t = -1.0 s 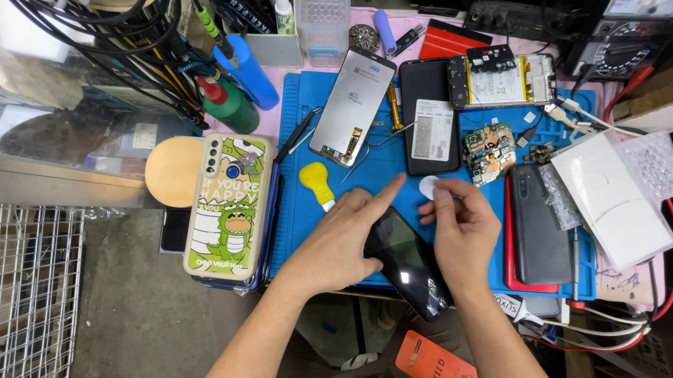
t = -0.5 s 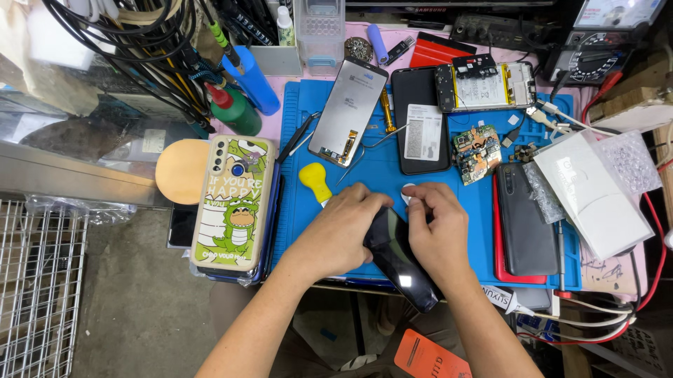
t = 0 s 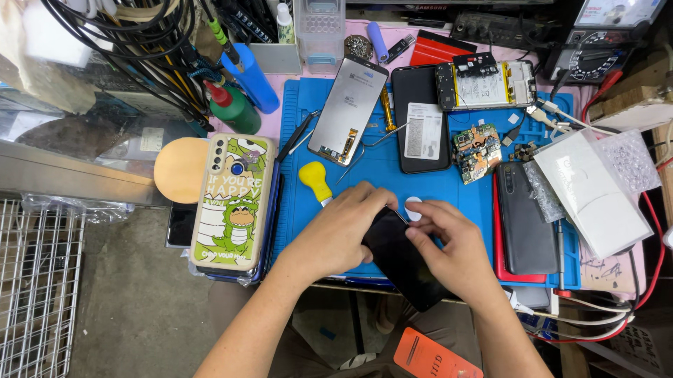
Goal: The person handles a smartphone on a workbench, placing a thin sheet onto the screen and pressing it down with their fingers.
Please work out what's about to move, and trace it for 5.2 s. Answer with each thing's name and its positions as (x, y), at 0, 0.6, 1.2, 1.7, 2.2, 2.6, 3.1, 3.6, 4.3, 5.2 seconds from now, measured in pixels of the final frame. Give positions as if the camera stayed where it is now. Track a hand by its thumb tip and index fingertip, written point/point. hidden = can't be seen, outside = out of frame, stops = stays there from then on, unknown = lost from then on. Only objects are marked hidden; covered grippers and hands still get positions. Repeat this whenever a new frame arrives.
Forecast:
black smartphone: (405, 259) (390, 267) (389, 366) outside outside outside outside outside outside outside
small white plastic pry disc: (413, 208) (405, 223) (423, 288) hidden hidden hidden hidden hidden outside outside
left hand: (366, 261)/(391, 209) (357, 280)/(394, 224) outside/(409, 318) outside outside outside outside outside stops
right hand: (411, 233)/(407, 204) (412, 243)/(404, 219) (434, 313)/(418, 273) outside outside outside outside outside outside outside

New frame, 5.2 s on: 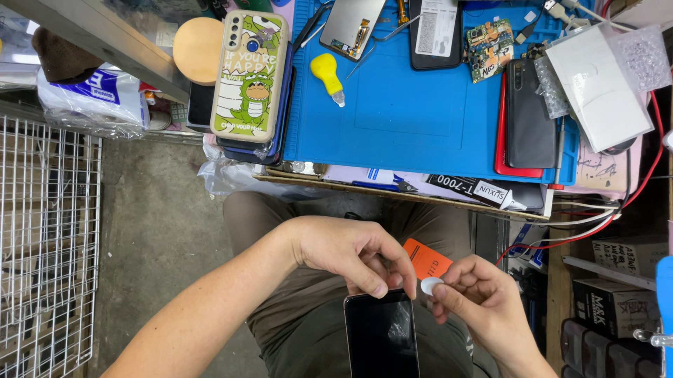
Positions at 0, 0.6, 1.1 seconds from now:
small white plastic pry disc: (431, 286) (427, 305) (417, 309)
right hand: (441, 289)/(445, 283) (440, 305)/(455, 285) (432, 314)/(442, 304)

